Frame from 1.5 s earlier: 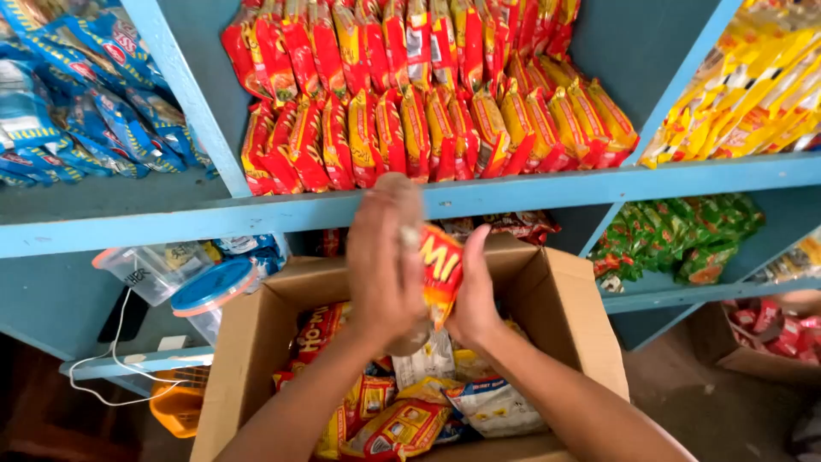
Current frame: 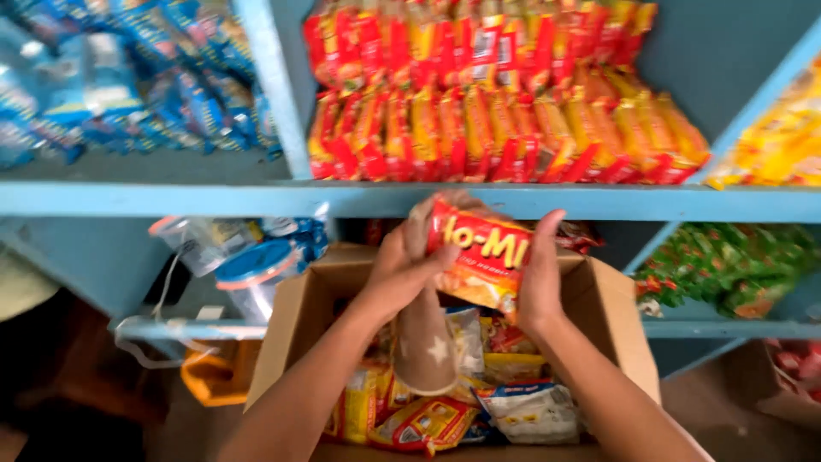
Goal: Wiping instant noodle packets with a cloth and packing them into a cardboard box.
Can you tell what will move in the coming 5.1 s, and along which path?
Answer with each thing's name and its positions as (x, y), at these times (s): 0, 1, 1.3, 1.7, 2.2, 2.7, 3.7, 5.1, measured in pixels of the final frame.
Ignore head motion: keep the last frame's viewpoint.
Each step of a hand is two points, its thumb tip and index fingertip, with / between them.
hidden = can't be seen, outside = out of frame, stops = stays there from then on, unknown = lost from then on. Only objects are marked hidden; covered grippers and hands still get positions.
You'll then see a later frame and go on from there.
brown star-patterned cloth: (426, 321) (436, 248) (490, 270) (442, 247) (447, 314) (451, 331) (461, 318) (528, 301)
red and yellow Ho-Mi noodle packet: (482, 257) (512, 258) (503, 248) (478, 220) (504, 221) (463, 249) (513, 284) (472, 245)
left hand: (455, 258)/(439, 200) (455, 298)/(452, 268) (501, 305)/(488, 237) (429, 266)/(427, 234) (449, 267)/(418, 225) (424, 248)/(437, 231) (490, 283)/(471, 228) (524, 324)/(525, 264)
right hand: (564, 210)/(494, 222) (526, 224)/(508, 209) (521, 245)/(510, 227) (564, 212)/(519, 221) (555, 224)/(520, 219) (469, 257)/(454, 236) (540, 237)/(505, 236) (532, 260)/(502, 239)

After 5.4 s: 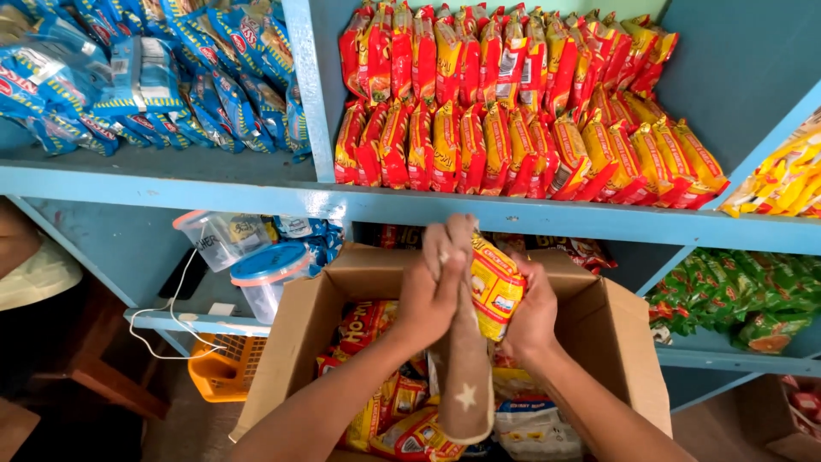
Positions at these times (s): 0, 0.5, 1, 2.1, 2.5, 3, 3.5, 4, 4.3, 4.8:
brown star-patterned cloth: (462, 340) (446, 330) (470, 345) (508, 282) (416, 322) (432, 301) (434, 307) (436, 291) (426, 290) (446, 330)
red and yellow Ho-Mi noodle packet: (495, 285) (500, 284) (506, 276) (515, 244) (483, 283) (491, 250) (497, 251) (505, 260) (503, 260) (475, 293)
left hand: (455, 254)/(464, 269) (472, 255)/(475, 268) (464, 254)/(470, 269) (512, 309)/(505, 247) (444, 247)/(439, 238) (439, 231)/(431, 236) (462, 264)/(445, 251) (480, 290)/(445, 274) (449, 241)/(423, 265) (435, 222)/(448, 245)
right hand: (528, 256)/(505, 257) (532, 256)/(506, 259) (541, 251)/(516, 253) (546, 253)/(515, 246) (510, 264)/(471, 256) (557, 220)/(512, 222) (573, 217)/(537, 242) (571, 218)/(547, 224) (567, 210)/(547, 233) (510, 246)/(507, 279)

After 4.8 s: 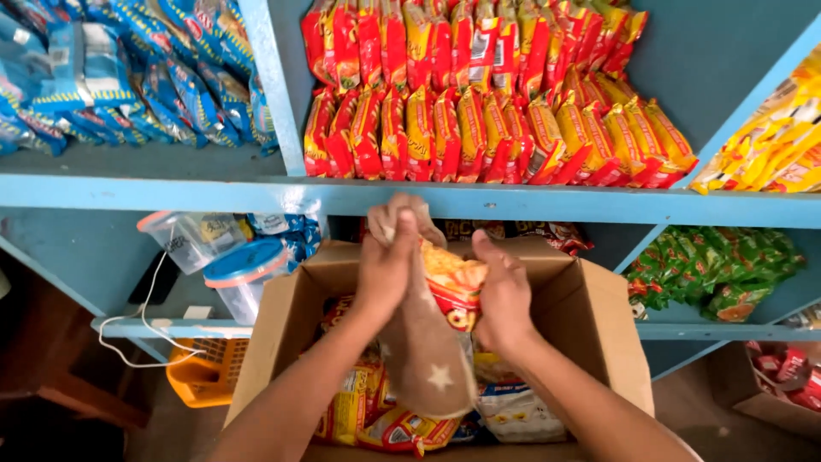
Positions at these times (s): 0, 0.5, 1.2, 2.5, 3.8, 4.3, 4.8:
brown star-patterned cloth: (423, 321) (399, 275) (499, 320) (501, 328) (416, 300) (361, 252) (377, 261)
red and yellow Ho-Mi noodle packet: (452, 282) (434, 198) outside (572, 46) (568, 63) stops
left hand: (409, 212)/(423, 235) (417, 215)/(397, 215) (474, 348)/(500, 291) (492, 330)/(504, 317) (401, 268)/(394, 255) (326, 215)/(319, 219) (351, 218)/(342, 221)
right hand: (486, 234)/(484, 267) (460, 245)/(486, 211) (621, 43)/(642, 4) (544, 83)/(567, 57) (601, 97)/(618, 104) (409, 326)/(416, 320) (399, 369)/(385, 352)

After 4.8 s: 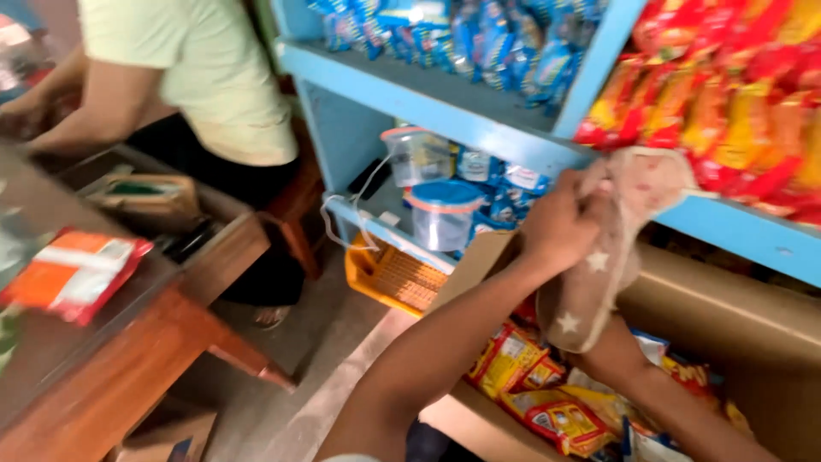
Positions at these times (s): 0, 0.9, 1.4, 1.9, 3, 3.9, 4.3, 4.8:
brown star-patterned cloth: (609, 244) (749, 353) (682, 306) (652, 312) (700, 358) (711, 339) (675, 342) (687, 352)
red and yellow Ho-Mi noodle packet: hidden (717, 223) (705, 302) (697, 291) hidden (785, 297) (761, 299) (790, 294)
left hand: (609, 190)/(585, 188) (783, 330)/(783, 245) (743, 225)/(752, 177) (684, 210)/(689, 190) (762, 310)/(759, 236) (775, 333)/(731, 245) (716, 255)/(724, 237) (723, 271)/(727, 295)
right hand: (558, 353)/(548, 330) outside/(735, 239) (758, 257)/(683, 251) (739, 255)/(677, 250) (782, 253)/(739, 260) outside/(783, 268) (820, 266)/(767, 265) outside/(800, 265)

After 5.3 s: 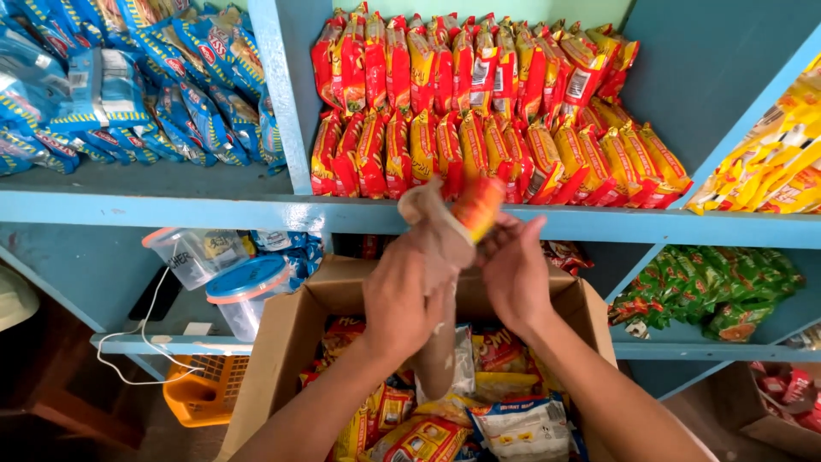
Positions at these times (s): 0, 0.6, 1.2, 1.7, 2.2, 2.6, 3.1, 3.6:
brown star-patterned cloth: (436, 276) (425, 291) (454, 337) (480, 323) (437, 330) (465, 311) (421, 313) (425, 329)
red and yellow Ho-Mi noodle packet: (477, 209) (495, 244) (472, 268) (471, 279) (469, 293) (504, 246) (487, 252) (488, 266)
left hand: (453, 268)/(434, 238) (406, 274)/(388, 206) (418, 229)/(439, 241) (494, 305)/(470, 243) (406, 233)/(430, 251) (487, 288)/(443, 224) (419, 246)/(409, 223) (412, 248)/(415, 250)
right hand: (548, 212)/(487, 204) (526, 206)/(495, 213) (466, 259)/(459, 293) (505, 256)/(492, 242) (460, 267)/(462, 304) (494, 219)/(488, 232) (494, 219)/(485, 218) (490, 242)/(485, 236)

